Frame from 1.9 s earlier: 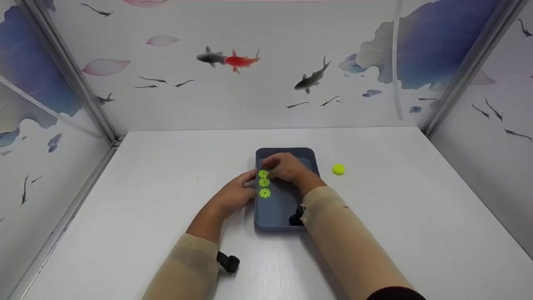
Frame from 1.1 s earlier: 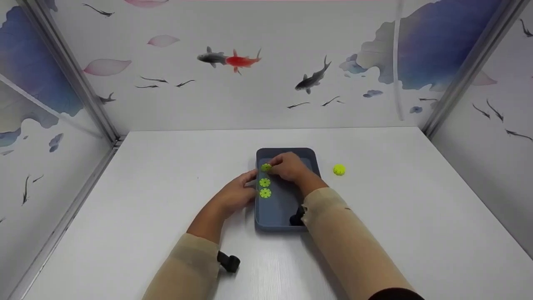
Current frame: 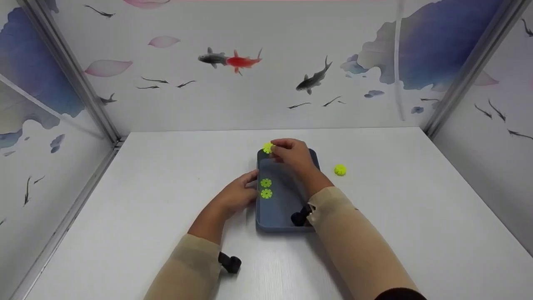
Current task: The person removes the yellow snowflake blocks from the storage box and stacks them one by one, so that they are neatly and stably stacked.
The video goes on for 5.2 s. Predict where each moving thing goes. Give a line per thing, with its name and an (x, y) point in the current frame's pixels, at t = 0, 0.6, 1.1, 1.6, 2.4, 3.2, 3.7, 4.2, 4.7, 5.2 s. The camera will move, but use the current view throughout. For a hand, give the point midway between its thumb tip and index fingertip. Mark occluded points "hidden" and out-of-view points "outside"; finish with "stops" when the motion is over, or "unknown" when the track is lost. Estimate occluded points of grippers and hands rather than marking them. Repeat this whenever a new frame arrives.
yellow snowflake block: (268, 148) (281, 136) (322, 142) (343, 150) (343, 167) stops
right hand: (275, 147) (289, 136) (329, 143) (350, 150) (351, 164) (351, 165) (353, 164) (335, 154) (306, 153) (281, 151)

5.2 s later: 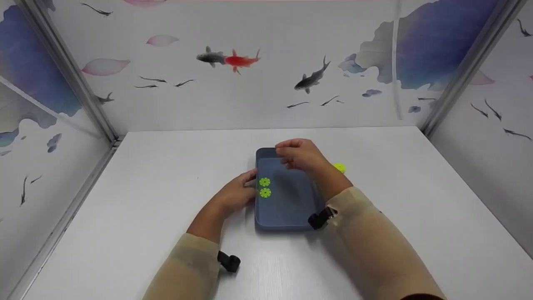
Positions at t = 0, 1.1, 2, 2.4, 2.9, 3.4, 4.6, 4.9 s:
yellow snowflake block: (265, 182) (265, 182) (263, 180) (265, 176) (263, 167) (274, 149) (336, 153) (340, 157)
right hand: (280, 150) (268, 169) (268, 181) (270, 176) (269, 164) (279, 146) (341, 151) (347, 156)

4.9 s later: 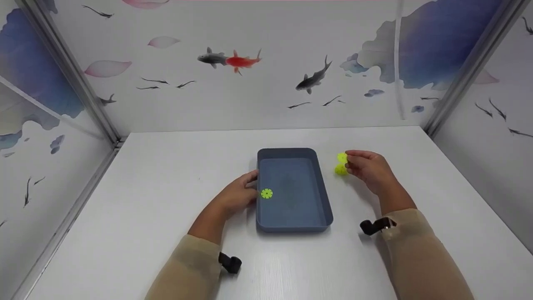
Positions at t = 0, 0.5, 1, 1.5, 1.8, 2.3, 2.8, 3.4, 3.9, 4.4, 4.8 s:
yellow snowflake block: (342, 157) (345, 165) stops
right hand: (349, 156) (353, 162) (353, 163) (352, 165) (353, 165) (353, 162) (339, 154) (311, 147) (284, 148) (270, 163) (270, 176)

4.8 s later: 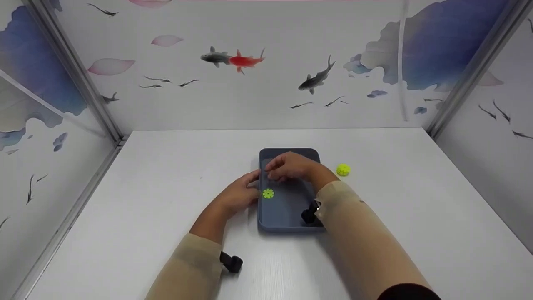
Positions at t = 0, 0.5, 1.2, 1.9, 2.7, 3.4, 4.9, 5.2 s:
yellow snowflake block: (268, 193) (268, 193) (268, 192) (268, 183) (278, 153) (310, 152) (346, 166) (346, 167)
right hand: (272, 176) (274, 188) (275, 192) (274, 180) (284, 150) (316, 149) (354, 162) (354, 162)

